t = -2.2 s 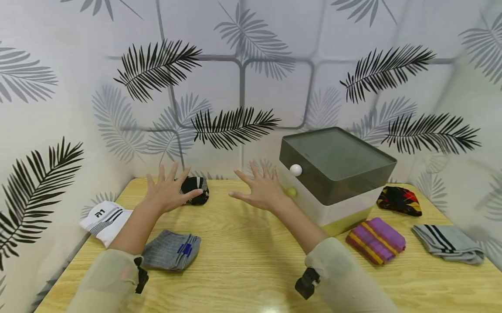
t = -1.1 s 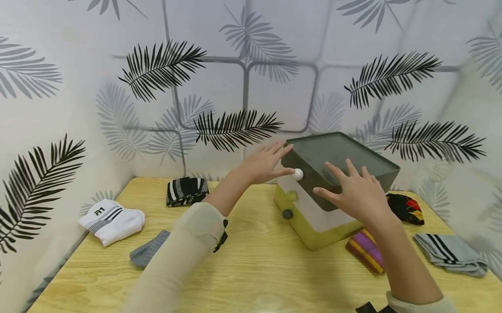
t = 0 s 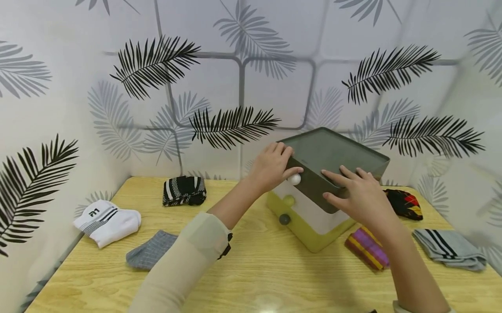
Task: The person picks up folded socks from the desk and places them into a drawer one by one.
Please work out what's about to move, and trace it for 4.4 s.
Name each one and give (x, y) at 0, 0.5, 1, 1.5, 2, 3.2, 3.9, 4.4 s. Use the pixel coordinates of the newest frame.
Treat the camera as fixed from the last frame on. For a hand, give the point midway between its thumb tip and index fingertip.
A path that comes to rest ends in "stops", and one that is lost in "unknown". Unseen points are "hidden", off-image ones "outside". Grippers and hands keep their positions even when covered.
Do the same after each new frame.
three-tier drawer cabinet: (325, 182) (312, 183) (302, 184) (299, 183) (289, 178) (276, 173) (273, 170) (273, 170)
dark green drawer with white knob: (303, 178) (302, 186) (294, 190) (295, 190) (293, 185) (279, 178) stops
white drawer with yellow-green knob: (296, 201) (292, 207) (285, 213) (287, 212) (286, 208) (276, 200) (264, 199) (264, 199)
right hand: (319, 182) (318, 184) (312, 179) (309, 176) (305, 170) (290, 165) stops

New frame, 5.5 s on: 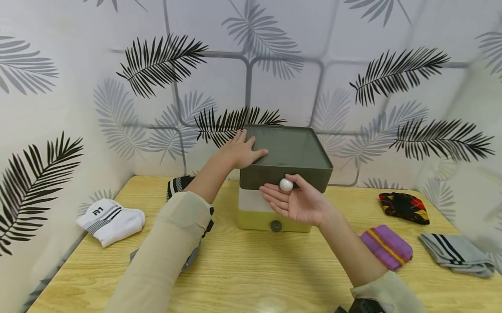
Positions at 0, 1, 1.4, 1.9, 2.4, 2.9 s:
dark green drawer with white knob: (285, 179) (292, 202) (294, 210) (294, 220) (294, 224) (296, 224)
right hand: (274, 178) (280, 208) (283, 220) (284, 240) (282, 246) (307, 262)

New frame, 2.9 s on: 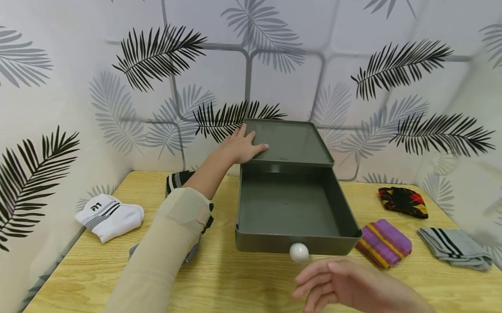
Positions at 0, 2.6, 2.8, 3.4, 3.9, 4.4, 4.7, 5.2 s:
purple socks with yellow stripes: (384, 243) (377, 232) (377, 231) (380, 231) (382, 232) (386, 220) (390, 208) (394, 188)
right hand: (309, 258) (373, 223) (370, 220) (370, 220) (371, 221) (380, 208) (384, 197) (390, 177)

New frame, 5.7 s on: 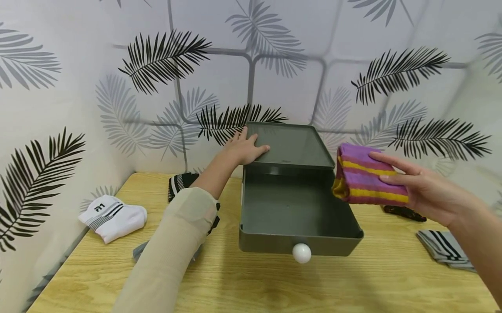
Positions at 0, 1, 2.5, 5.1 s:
purple socks with yellow stripes: (370, 175) (280, 202) (271, 211) (271, 211)
right hand: (369, 164) (283, 186) (368, 166) unknown

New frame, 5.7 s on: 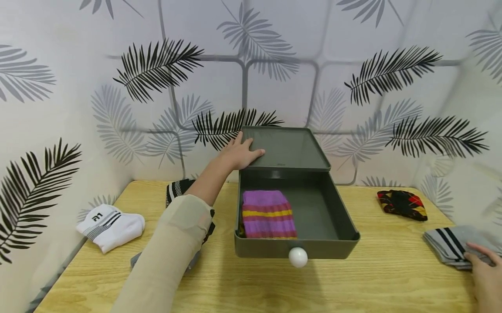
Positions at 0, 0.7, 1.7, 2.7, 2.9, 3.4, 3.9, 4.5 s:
light gray socks with black stripes: (458, 246) (459, 248) (439, 225) (383, 179) (363, 179) (316, 196) (303, 207) (305, 213)
right hand: (453, 238) (456, 234) (431, 215) (382, 173) (364, 172) (318, 186) (302, 197) (305, 209)

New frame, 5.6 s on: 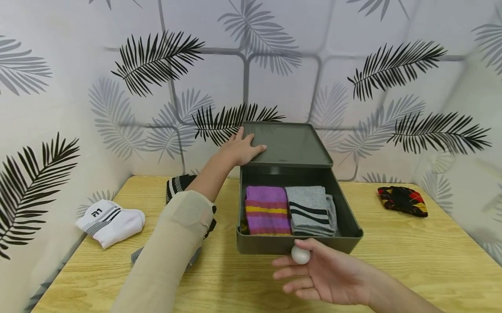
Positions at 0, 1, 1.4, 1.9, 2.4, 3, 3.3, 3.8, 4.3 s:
dark green drawer with white knob: (299, 238) (294, 211) (291, 198) (287, 185) (285, 175) stops
white drawer with yellow-green knob: hidden hidden hidden (260, 200) (260, 200) (260, 200) (280, 198) (281, 205) (284, 218)
right hand: (284, 246) (280, 217) (276, 203) (273, 188) (272, 177) (269, 206) (271, 198) (272, 207) (276, 228)

